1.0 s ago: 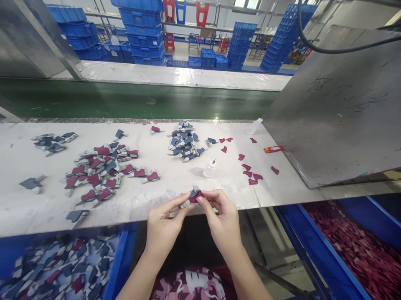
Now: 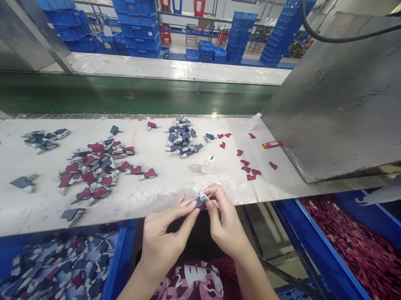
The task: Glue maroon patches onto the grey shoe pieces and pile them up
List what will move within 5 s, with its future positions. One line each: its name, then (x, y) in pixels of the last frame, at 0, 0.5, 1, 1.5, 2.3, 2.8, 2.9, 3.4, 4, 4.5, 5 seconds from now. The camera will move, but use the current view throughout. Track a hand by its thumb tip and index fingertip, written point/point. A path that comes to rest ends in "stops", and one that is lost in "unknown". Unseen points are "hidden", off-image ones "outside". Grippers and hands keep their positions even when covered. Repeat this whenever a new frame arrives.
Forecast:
grey shoe piece with maroon patch: (201, 201) (201, 202) (192, 202) (189, 209) hidden hidden hidden hidden hidden hidden hidden
clear plastic glue bottle: (207, 166) (207, 166) (207, 166) (207, 166) (207, 166) (207, 166) (211, 166) (234, 186) (214, 196) stops
grey shoe piece: hidden hidden hidden hidden hidden (175, 150) (175, 150) (186, 186) stops
left hand: (193, 214)/(197, 206) (191, 212)/(195, 205) (187, 207)/(191, 198) (184, 210)/(189, 204) (159, 177)/(159, 171) (178, 152)/(181, 148) (177, 151)/(179, 149) (182, 190)/(183, 183) (185, 189)/(184, 187) (184, 189)/(184, 187) (188, 190)/(184, 188)
right hand: (207, 200)/(201, 199) (200, 203)/(200, 199) (198, 198)/(194, 202) (192, 210)/(192, 206) (196, 190)/(193, 180) (201, 178)/(198, 166) (203, 178)/(202, 164) (219, 183)/(228, 173) (201, 192)/(206, 185) (200, 191)/(204, 184) (204, 190)/(207, 185)

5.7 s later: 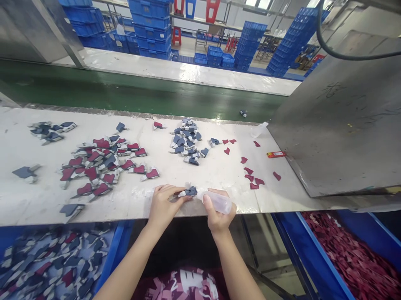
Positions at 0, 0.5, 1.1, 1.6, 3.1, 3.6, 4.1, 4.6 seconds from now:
clear plastic glue bottle: (217, 202) (212, 199) (215, 200) (243, 191) (207, 175) stops
grey shoe piece: (243, 113) (243, 113) (243, 113) (243, 113) (243, 113) (200, 93) (222, 96) hidden
left hand: (190, 195)/(187, 191) (189, 195)/(187, 192) (188, 195)/(187, 192) (189, 195)/(187, 190) (189, 115)/(183, 109) (193, 108)/(185, 102) (199, 119)/(203, 112) (189, 193)/(184, 180)
right hand: (205, 196)/(208, 192) (201, 194)/(204, 190) (204, 195)/(204, 194) (234, 185)/(238, 186) (205, 183)/(216, 170) (247, 168)/(245, 170) (249, 166)/(244, 172) (249, 178)/(241, 176)

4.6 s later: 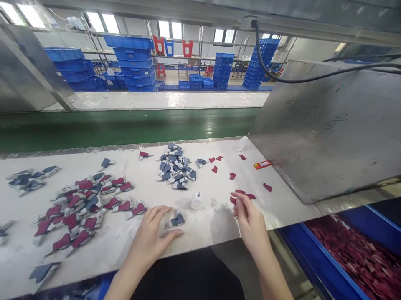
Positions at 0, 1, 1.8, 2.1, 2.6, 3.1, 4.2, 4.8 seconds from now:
grey shoe piece: (177, 220) (189, 231) (195, 231) (199, 234) (199, 235) (202, 237) (190, 229) (189, 230)
maroon patch: (234, 199) (186, 237) (192, 243) hidden hidden hidden (188, 235) (186, 239)
left hand: (180, 225)/(174, 210) (183, 243)/(184, 235) (185, 249)/(188, 238) (190, 254)/(192, 241) (189, 257)/(192, 244) (191, 261)/(195, 249) (186, 241)/(184, 231) (187, 247)/(183, 238)
right hand: (238, 198)/(231, 195) (188, 235)/(191, 235) (197, 236)/(187, 228) (203, 239)/(193, 238) (202, 250)/(192, 235) (200, 252)/(194, 245) (194, 229)/(181, 231) (188, 235)/(184, 233)

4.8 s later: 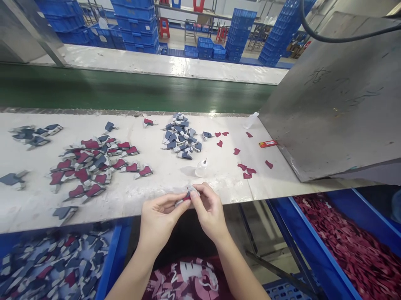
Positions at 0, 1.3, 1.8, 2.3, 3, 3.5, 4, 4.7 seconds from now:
clear plastic glue bottle: (202, 168) (211, 177) (212, 189) (209, 191) (211, 191) (215, 194) stops
grey shoe piece: (185, 155) (184, 159) (183, 184) stops
left hand: (191, 203)/(187, 196) (179, 160)/(182, 158) (180, 185)/(180, 183) stops
right hand: (192, 194)/(187, 193) (200, 181)/(213, 161) (200, 186)/(204, 177) (198, 186)/(199, 179) (201, 186)/(201, 180) (205, 188)/(204, 183) stops

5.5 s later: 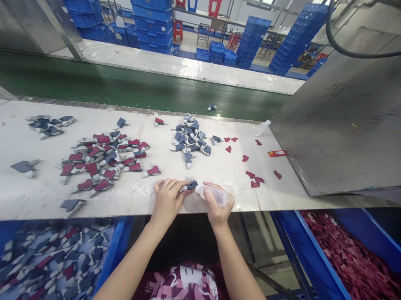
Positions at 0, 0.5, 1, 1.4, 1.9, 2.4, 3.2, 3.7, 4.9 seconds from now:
clear plastic glue bottle: (214, 195) (212, 195) (232, 181) (211, 168) stops
grey shoe piece: (191, 185) (191, 186) (190, 186) (189, 186) (189, 186) (189, 186) (196, 193) (196, 200) (204, 201)
grey shoe piece: (212, 107) (212, 107) (212, 107) (212, 107) (194, 92) hidden hidden hidden hidden
maroon patch: hidden hidden hidden hidden hidden (249, 170) (202, 195) (198, 205) (208, 208)
left hand: (188, 189)/(190, 185) (188, 188)/(191, 184) (189, 187)/(186, 171) (188, 110)/(184, 107) (186, 96)/(177, 98) (193, 131)/(190, 126) (193, 200)/(192, 191) (194, 213)/(192, 200) (200, 211)/(204, 202)
right hand: (205, 189)/(203, 184) (204, 189)/(202, 185) (225, 177)/(232, 173) (207, 173)/(216, 158) (266, 176)/(267, 171) (250, 169)/(248, 172) (209, 195)/(206, 194) (206, 203)/(204, 205) (213, 203)/(204, 198)

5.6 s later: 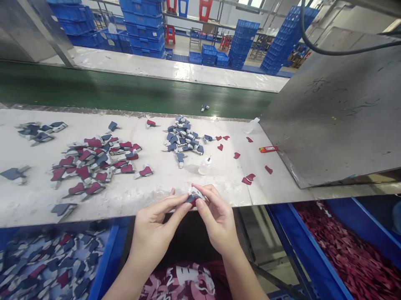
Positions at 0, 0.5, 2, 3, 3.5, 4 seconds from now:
grey shoe piece: (194, 197) (197, 197) (189, 191) (180, 194) (169, 182) hidden
maroon patch: hidden hidden (189, 193) (179, 194) hidden hidden
left hand: (187, 207)/(187, 197) (189, 209)/(191, 199) (182, 202)/(184, 193) (180, 200)/(179, 190) (158, 192)/(168, 185) (103, 108)/(103, 109)
right hand: (199, 201)/(191, 186) (198, 202)/(193, 192) (184, 193)/(182, 186) (182, 189)/(176, 182) (163, 180)/(157, 181) (201, 176)/(201, 169)

